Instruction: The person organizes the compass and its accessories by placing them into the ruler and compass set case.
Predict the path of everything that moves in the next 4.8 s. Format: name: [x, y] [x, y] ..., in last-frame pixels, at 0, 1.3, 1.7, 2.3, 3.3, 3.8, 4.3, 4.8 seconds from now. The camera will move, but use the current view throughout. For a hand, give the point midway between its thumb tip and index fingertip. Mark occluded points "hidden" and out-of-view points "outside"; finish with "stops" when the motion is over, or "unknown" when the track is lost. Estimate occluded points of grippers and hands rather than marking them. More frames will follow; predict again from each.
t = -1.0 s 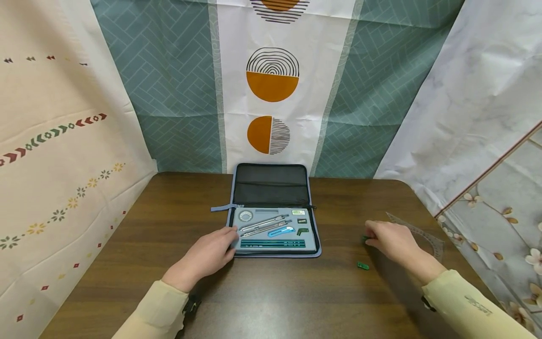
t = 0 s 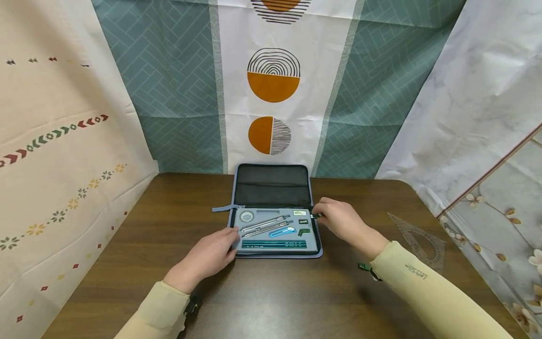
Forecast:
small green compass accessory: [317, 216] [273, 212] stops
right hand: [314, 219] [272, 212] [271, 212] [271, 213] [284, 216] [310, 224] [332, 235] [345, 254]

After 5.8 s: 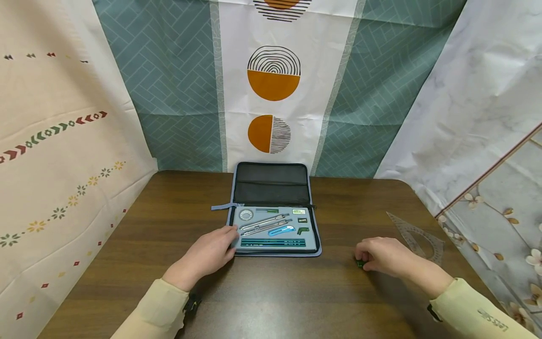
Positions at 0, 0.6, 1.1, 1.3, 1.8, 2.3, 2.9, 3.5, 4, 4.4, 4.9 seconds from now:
small green compass accessory: [360, 264] [360, 263] [357, 259] [355, 257] [348, 250] [339, 239] [314, 221] [285, 211] [270, 209] [261, 209] [259, 210]
right hand: [360, 268] [360, 268] [357, 263] [354, 261] [348, 254] [339, 243] [312, 225] [284, 214] [269, 211] [262, 211] [258, 211]

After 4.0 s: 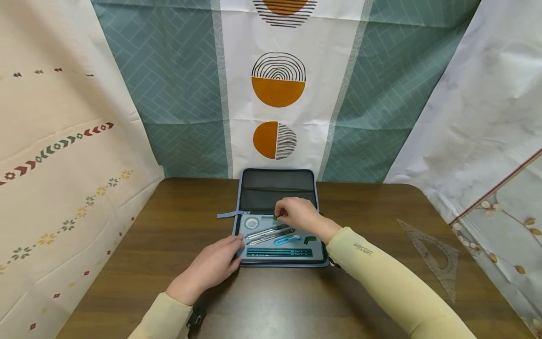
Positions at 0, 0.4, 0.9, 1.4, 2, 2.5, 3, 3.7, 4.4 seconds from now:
small green compass accessory: [276, 218] [267, 218] stops
right hand: [275, 220] [268, 220] [264, 219] [264, 220] [264, 220] [279, 217] [311, 221] [361, 231] [426, 246]

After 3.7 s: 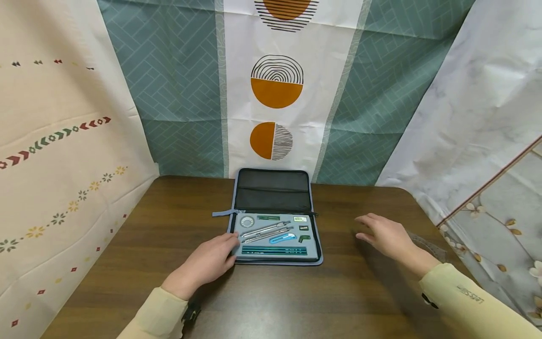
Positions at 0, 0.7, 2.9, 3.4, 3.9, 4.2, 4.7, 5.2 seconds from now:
clear plastic set square: [429, 248] [426, 257] hidden hidden hidden [399, 257] [398, 257] [394, 257]
left hand: [235, 253] [234, 253] [234, 253] [233, 254] [231, 236] [226, 212] [227, 200] [230, 193]
right hand: [354, 230] [415, 246] unknown

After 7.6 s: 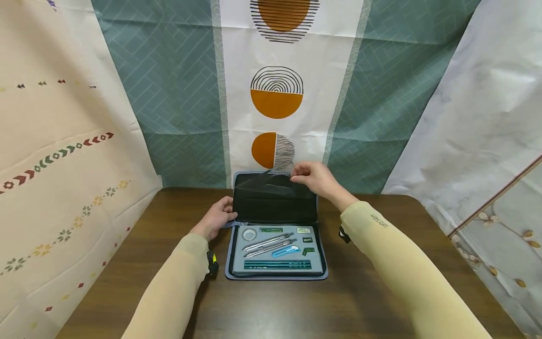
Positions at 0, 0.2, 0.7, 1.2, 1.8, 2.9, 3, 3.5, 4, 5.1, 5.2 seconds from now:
clear plastic set square: [281, 179] [275, 177] [276, 183] [278, 192] [276, 195] hidden hidden [282, 208] hidden hidden hidden
blue zippered compass set case: [276, 228] [276, 227] [276, 227] [277, 227] [276, 227] [277, 227] [277, 227] [279, 236] [283, 251] stops
left hand: [235, 209] [235, 209] [235, 209] [235, 209] [235, 209] [234, 209] [234, 208] [237, 208] [257, 253] [280, 275] [280, 275]
right hand: [289, 178] [285, 176] [287, 182] [288, 190] [284, 197] [293, 205] [297, 212] [328, 235] [336, 237] [318, 224] [317, 224]

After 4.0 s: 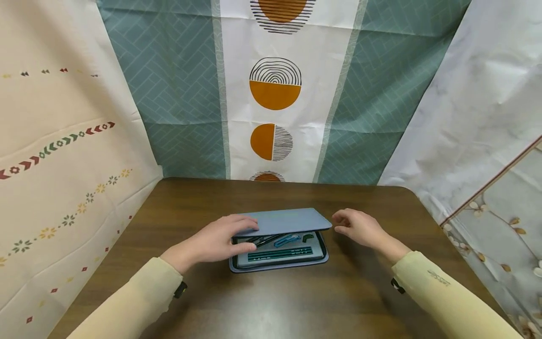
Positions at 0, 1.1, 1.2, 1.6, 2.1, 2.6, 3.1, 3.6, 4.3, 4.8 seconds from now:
left hand: [254, 239] [277, 261] stops
right hand: [331, 225] [314, 214] [314, 213] [315, 213] [319, 217] [323, 222] [327, 231] [332, 243] [335, 262] [326, 271]

